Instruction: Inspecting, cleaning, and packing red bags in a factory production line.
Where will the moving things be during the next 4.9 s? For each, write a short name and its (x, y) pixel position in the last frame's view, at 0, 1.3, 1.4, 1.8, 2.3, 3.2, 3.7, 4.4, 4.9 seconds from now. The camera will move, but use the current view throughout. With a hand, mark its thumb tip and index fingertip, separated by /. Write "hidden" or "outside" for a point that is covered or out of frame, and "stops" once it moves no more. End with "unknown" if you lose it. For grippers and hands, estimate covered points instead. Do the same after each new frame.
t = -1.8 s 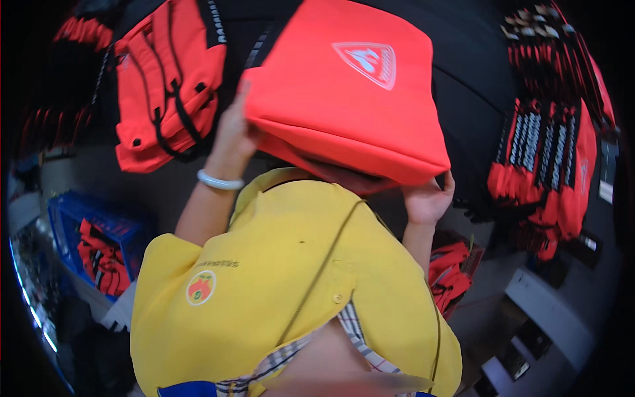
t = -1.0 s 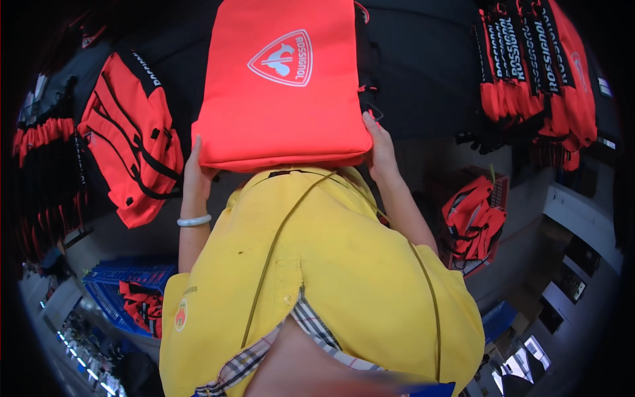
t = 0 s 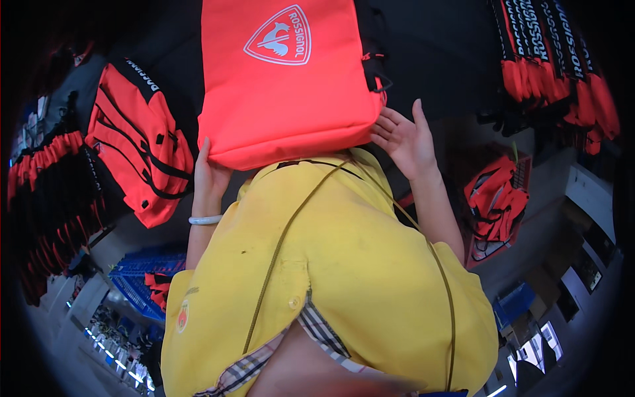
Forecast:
red and black Rossignol backpack: (288, 75) (287, 57) (292, 57) (299, 67) (298, 68) (226, 48) (163, 98) (190, 93) (194, 103)
left hand: (208, 137)/(219, 132) (216, 141)/(198, 137) (215, 134)/(191, 126) (258, 113)/(238, 91) (257, 115)/(238, 93) (188, 63)/(126, 21) (150, 196)/(135, 150) (172, 185)/(149, 141) (163, 183)/(137, 147)
right hand: (415, 101)/(377, 108) (426, 94)/(420, 102) (422, 88)/(413, 95) (416, 74)/(402, 81) (412, 77)/(399, 88) (258, 139)/(235, 113) (189, 163)/(183, 159) (172, 162)/(165, 162) (336, 97)/(327, 100)

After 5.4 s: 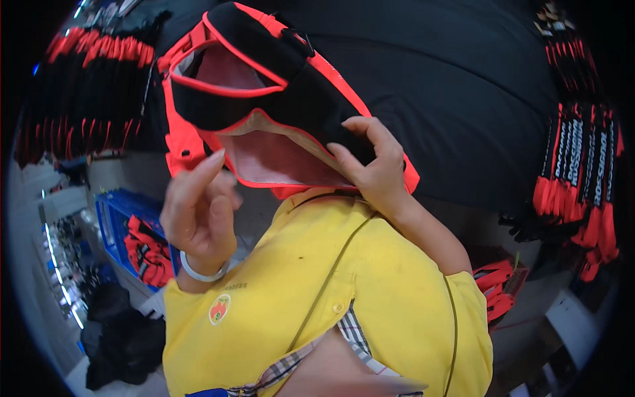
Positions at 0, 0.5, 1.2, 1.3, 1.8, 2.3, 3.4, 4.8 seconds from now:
red and black Rossignol backpack: (288, 107) (301, 116) (301, 112) (299, 110) (341, 105) (345, 104) (350, 93) (368, 103)
left hand: (227, 173)/(213, 137) (273, 83)/(265, 78) (273, 114)/(275, 99) (274, 117)/(277, 100) (232, 86)/(228, 76) (288, 134)/(293, 143) (257, 116)/(275, 109) (329, 124)/(327, 101)
right hand: (337, 146)/(348, 128) (364, 147)/(370, 134) (369, 128)/(356, 122) (352, 118)/(342, 111) (460, 74)/(457, 66) (395, 153)/(399, 130) (434, 138)/(404, 135) (386, 29)/(400, 20)

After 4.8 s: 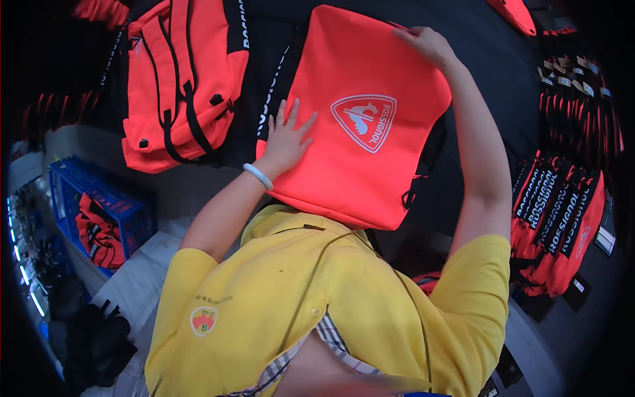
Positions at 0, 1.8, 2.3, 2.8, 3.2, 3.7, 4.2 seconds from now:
red and black Rossignol backpack: (355, 121) (351, 156) (352, 145) (435, 205) (413, 174) (390, 161) (391, 166)
left hand: (306, 132)/(309, 107) (279, 110)/(271, 84) (279, 92)/(280, 68) (366, 212)/(417, 156) (359, 152)/(375, 103) (349, 115)/(365, 98) (365, 143)/(372, 122)
right hand: (395, 44)/(410, 36) (365, 243)/(360, 235) (357, 219)/(359, 190) (443, 108)/(451, 86) (384, 216)/(396, 190) (389, 248)/(379, 235) (417, 266)/(416, 261)

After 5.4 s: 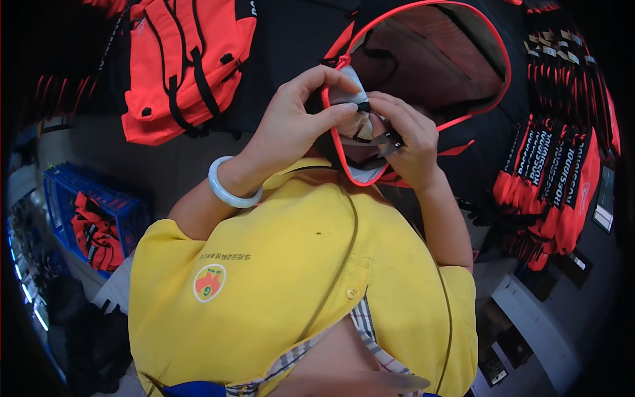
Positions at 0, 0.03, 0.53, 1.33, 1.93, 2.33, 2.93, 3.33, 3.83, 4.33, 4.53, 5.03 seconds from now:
red and black Rossignol backpack: (412, 87) (410, 87) (402, 82) (377, 84) (370, 79) (369, 82) (369, 78) (373, 80) (378, 81) (384, 88) (380, 84) (379, 91)
small black thread snips: (391, 135) (389, 135) (387, 110) (378, 104) (364, 105) (356, 89) (365, 105) (363, 109) (384, 90) (392, 107) (381, 124) (387, 136)
left hand: (352, 112)/(353, 94) (353, 111)/(353, 95) (344, 113)/(340, 103) (333, 101)/(331, 95) (340, 104)/(335, 100) (340, 103)/(336, 99) (340, 105)/(337, 100) (342, 106)/(337, 103) (344, 108)/(339, 103) (336, 112)/(345, 109) (313, 120)/(336, 76) (295, 138)/(331, 89)
right hand: (372, 115)/(374, 100) (372, 114)/(373, 100) (366, 120)/(361, 108) (377, 108)/(396, 92) (369, 110)/(387, 96) (362, 98)/(384, 82) (370, 113)/(388, 98) (369, 117)/(388, 102) (380, 95)/(398, 75) (386, 118)/(378, 111) (373, 130)/(365, 103) (367, 130)/(367, 112)

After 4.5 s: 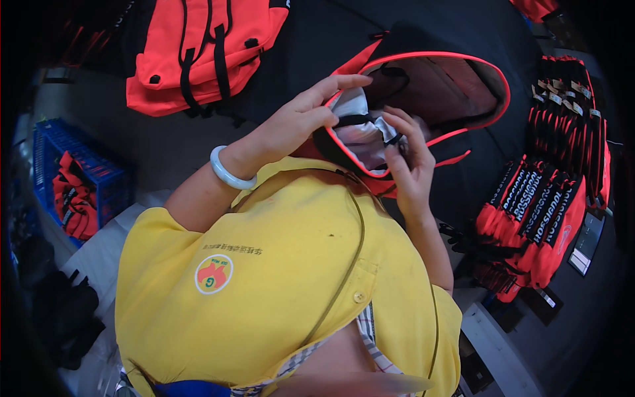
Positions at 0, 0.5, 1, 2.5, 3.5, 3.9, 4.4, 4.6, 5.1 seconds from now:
red and black Rossignol backpack: (407, 104) (403, 110) (402, 109) (394, 95) (407, 111) (399, 112) stops
small black thread snips: (399, 142) (399, 154) (398, 157) (360, 133) (432, 164) (403, 128) (414, 158) (423, 164) (424, 165)
left hand: (336, 124)/(366, 86) (313, 137)/(357, 97) (324, 135)/(358, 89) (334, 142)/(356, 94) (372, 127)/(376, 96) (367, 162)/(374, 117) (371, 162)/(385, 119) (366, 157)/(385, 115) (366, 156)/(385, 107)
right hand: (390, 146)/(388, 119) (382, 145)/(385, 127) (381, 145)/(387, 129) (342, 137)/(345, 125) (448, 170)/(446, 162) (383, 132)/(384, 134) (395, 152)/(399, 139) (406, 163)/(423, 143) (409, 157)/(420, 154)

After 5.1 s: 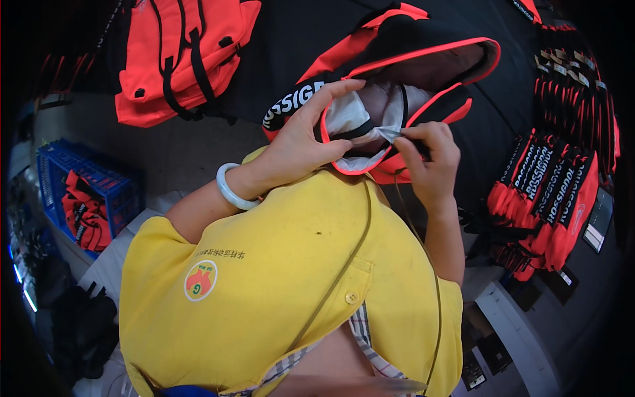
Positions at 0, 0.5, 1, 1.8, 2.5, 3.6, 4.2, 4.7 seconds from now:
red and black Rossignol backpack: (382, 94) (393, 90) (386, 96) (392, 99) (393, 104) (398, 112) (526, 122) (501, 91)
left hand: (348, 145)/(363, 88) (327, 112)/(345, 54) (330, 24)/outside (333, 32)/(349, 24) (324, 66)/(350, 53) (342, 78)/(353, 42) (576, 134)/(600, 105) (422, 162)/(426, 136)
right hand: (399, 139)/(410, 135) (475, 136)/(462, 119) (325, 170)/(340, 173) (373, 96)/(386, 71) (358, 138)/(372, 137) (456, 155)/(474, 153) unknown

